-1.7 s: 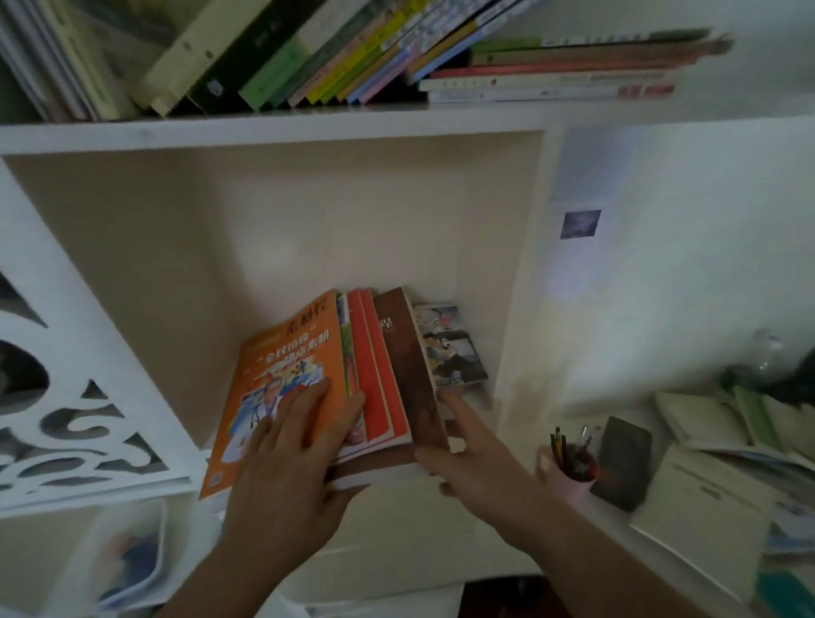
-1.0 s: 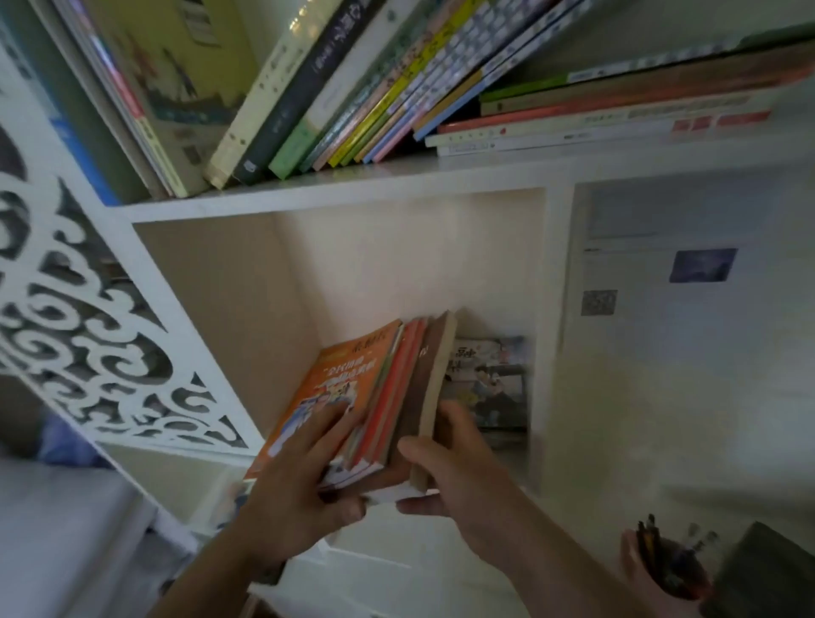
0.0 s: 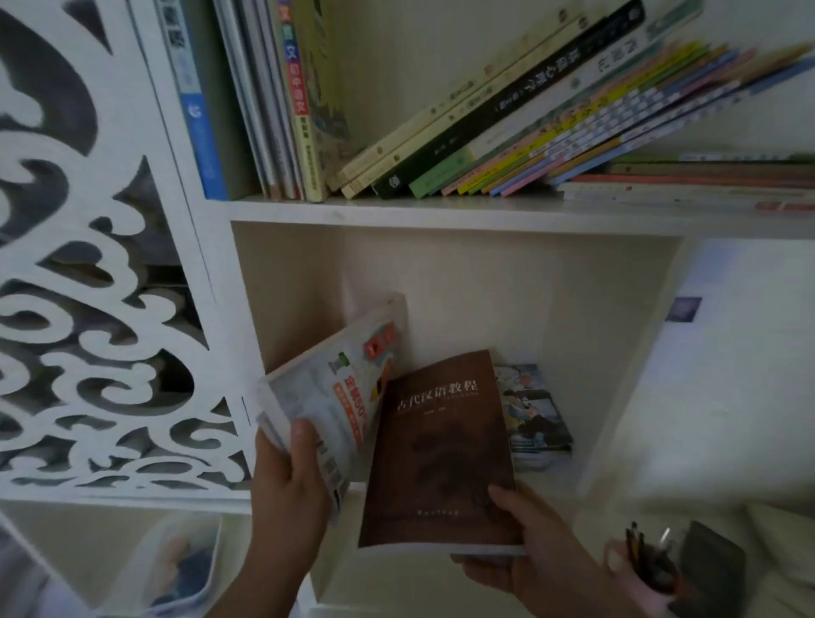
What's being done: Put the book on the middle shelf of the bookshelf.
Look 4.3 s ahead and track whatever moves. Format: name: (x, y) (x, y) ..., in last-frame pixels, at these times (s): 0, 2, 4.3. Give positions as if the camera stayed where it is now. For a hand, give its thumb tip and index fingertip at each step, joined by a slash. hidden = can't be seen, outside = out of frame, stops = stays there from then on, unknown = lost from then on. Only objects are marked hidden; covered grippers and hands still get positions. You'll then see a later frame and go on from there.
orange book: (318, 401) (478, 474) hidden
pair of red books: (344, 395) (357, 415) hidden
left hand: (298, 419)/(296, 408) (407, 496)/(406, 457) unknown
right hand: (484, 492)/(474, 480) (474, 505)/(509, 460) unknown

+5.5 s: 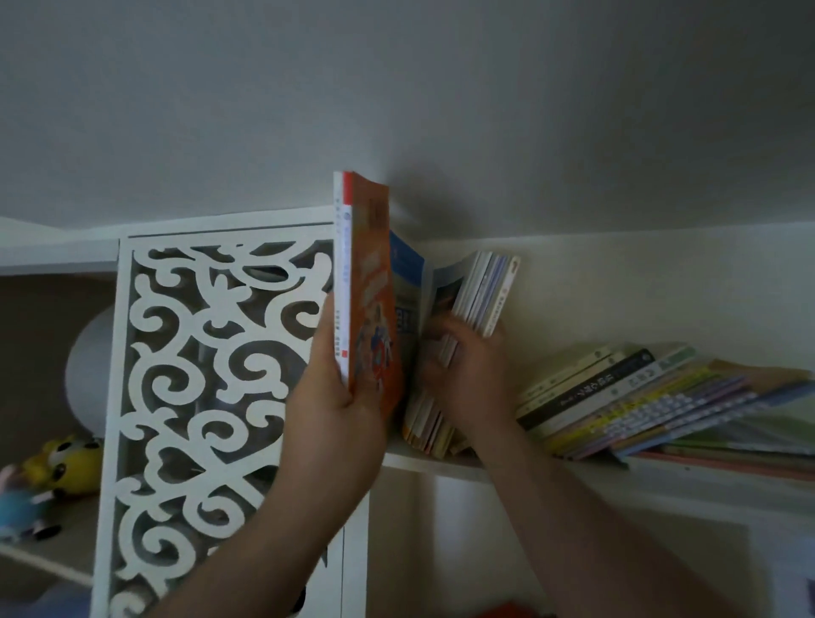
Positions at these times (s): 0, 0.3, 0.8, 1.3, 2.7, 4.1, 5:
orange book: (367, 296) (437, 317) (397, 313) (361, 333) (321, 322) (303, 374) (305, 360)
yellow book: (494, 312) (496, 309) (478, 308) (433, 296) (448, 306) (440, 336) (436, 333)
bunch of thin gray magazines: (458, 338) (469, 315) (448, 326) (410, 336) (415, 309) (406, 340) (401, 343)
left hand: (367, 361)/(346, 287) (421, 374)/(423, 308) (414, 364)/(413, 311) (388, 371)/(369, 314) (452, 381)/(427, 325) (436, 501)/(420, 407) (399, 515)/(403, 442)
right hand: (424, 362)/(429, 333) (414, 350)/(427, 317) (400, 359)/(458, 283) (387, 357)/(427, 291) (419, 373)/(444, 314) (409, 438)/(435, 377) (409, 428)/(435, 393)

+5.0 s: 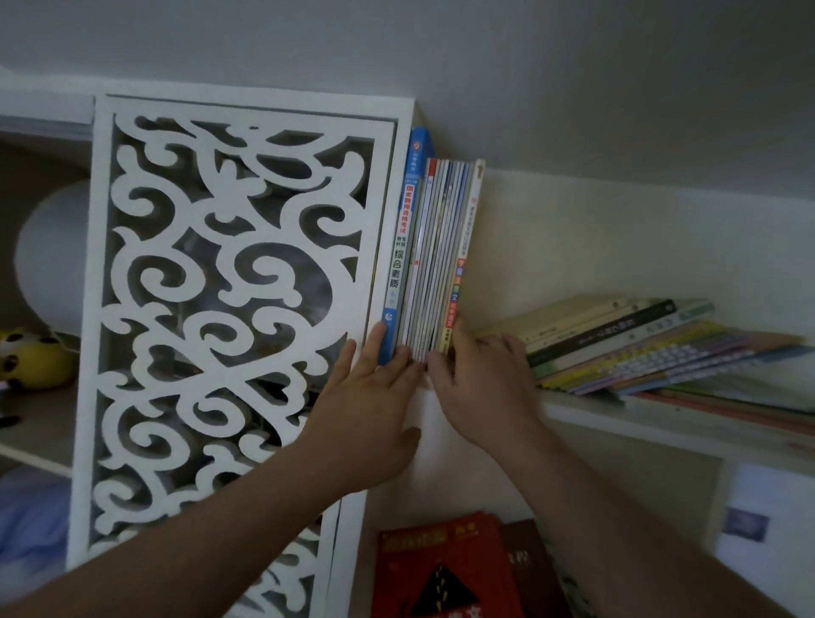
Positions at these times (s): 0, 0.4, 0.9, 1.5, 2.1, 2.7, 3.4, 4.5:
orange book: (416, 261) (416, 261) (421, 254) (424, 249) (465, 255) (458, 255) (450, 254) (426, 246)
yellow book: (461, 259) (483, 257) (449, 254) (322, 199) (398, 182) (517, 222) (428, 231) (414, 243)
bunch of thin gray magazines: (437, 261) (449, 223) (444, 242) (439, 262) (470, 267) (515, 232) (454, 260) (443, 241)
left hand: (416, 425)/(422, 360) (480, 291)/(468, 278) (433, 266)/(453, 224) (285, 202)/(307, 145) (352, 197)/(390, 136) (473, 270)/(496, 180) (429, 251)/(423, 206) (392, 429)/(416, 403)
right hand: (433, 346)/(456, 318) (467, 305)/(461, 285) (494, 300)/(476, 277) (405, 265)/(438, 208) (436, 266)/(534, 197) (466, 268)/(538, 217) (425, 253)/(503, 181) (445, 331)/(447, 277)

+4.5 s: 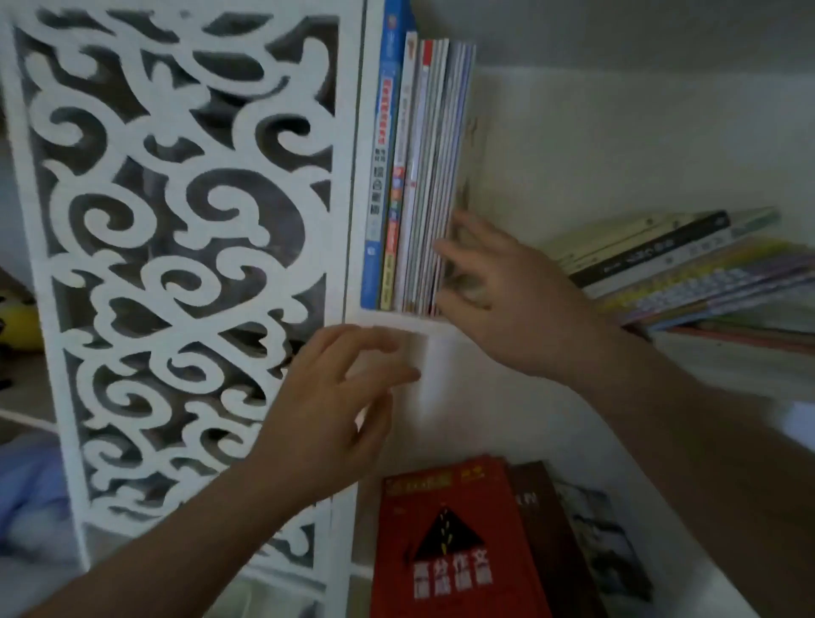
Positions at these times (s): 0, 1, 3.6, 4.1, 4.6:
orange book: (413, 178) (413, 178) (413, 178) (448, 267) (406, 235)
pair of red books: (452, 548) (481, 572) hidden hidden (810, 74)
yellow book: (397, 176) (397, 176) (397, 176) (437, 263) (395, 231)
bunch of thin gray magazines: (438, 178) (482, 277) (482, 277) (459, 267) (428, 247)
left hand: (382, 397)/(409, 367) outside/(429, 582) unknown
right hand: (439, 282)/(441, 217) (531, 610)/(520, 575) unknown

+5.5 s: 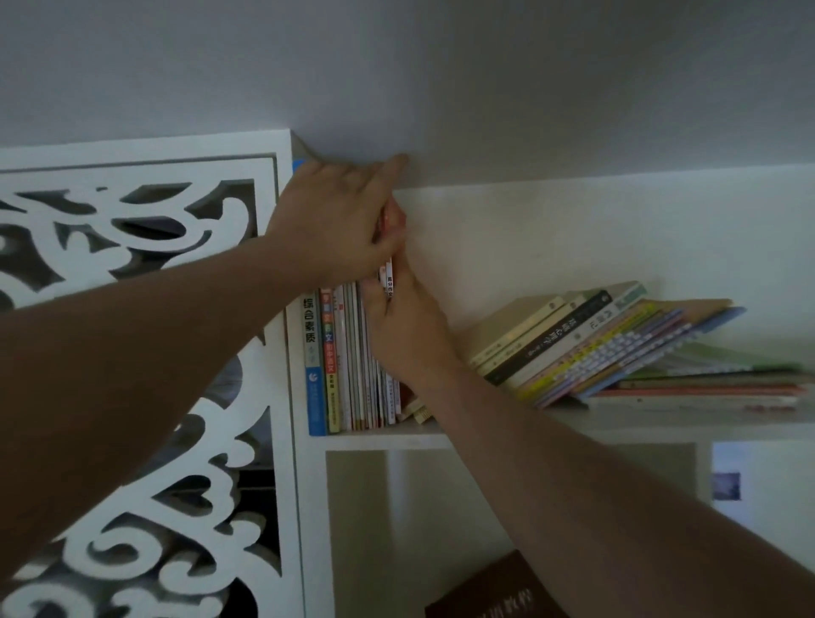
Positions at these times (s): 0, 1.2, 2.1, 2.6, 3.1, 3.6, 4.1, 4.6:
orange book: (343, 331) (341, 326) (328, 310) stops
pair of red books: (388, 287) (394, 319) (380, 314) stops
brown book: (497, 593) (497, 593) outside (519, 562) (502, 359) (447, 273) (467, 281) (409, 284)
bunch of thin gray magazines: (362, 338) (367, 329) (409, 290) stops
bunch of assorted colorful books: (586, 344) (586, 344) (586, 344) (586, 344) (586, 344) (656, 348) (641, 339) (641, 339)
left hand: (402, 222)/(395, 154) (409, 223)/(402, 186) outside unknown
right hand: (363, 265)/(384, 234) (402, 271)/(359, 308) outside unknown

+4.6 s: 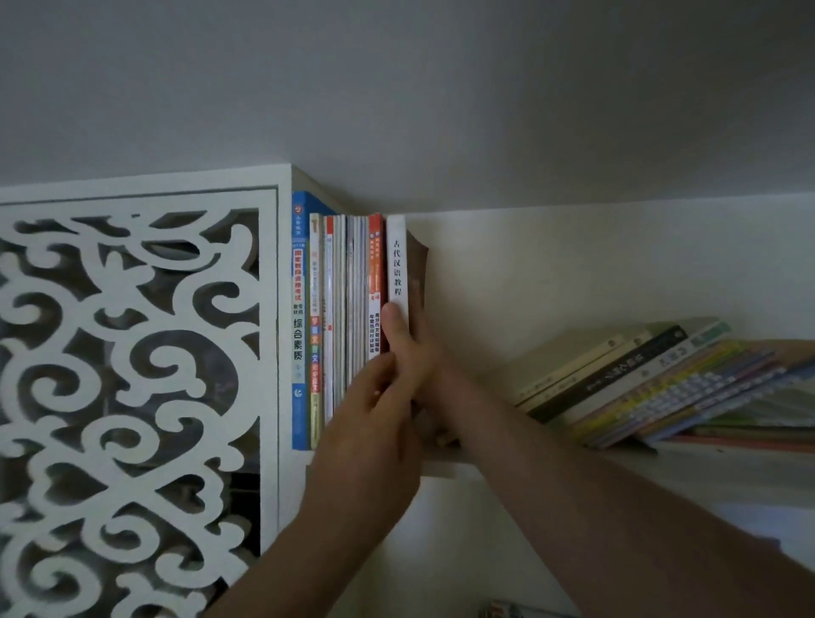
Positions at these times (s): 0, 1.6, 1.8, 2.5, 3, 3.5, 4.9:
brown book: (402, 306) hidden (392, 335) stops
bunch of assorted colorful books: (649, 382) (649, 382) (649, 382) (652, 376) (610, 381) (503, 355) (455, 353)
right hand: (375, 299)/(387, 283) (392, 467)/(395, 421) outside outside/(791, 377) (787, 326)/outside (608, 276)/(638, 231) (471, 371)/(475, 334)

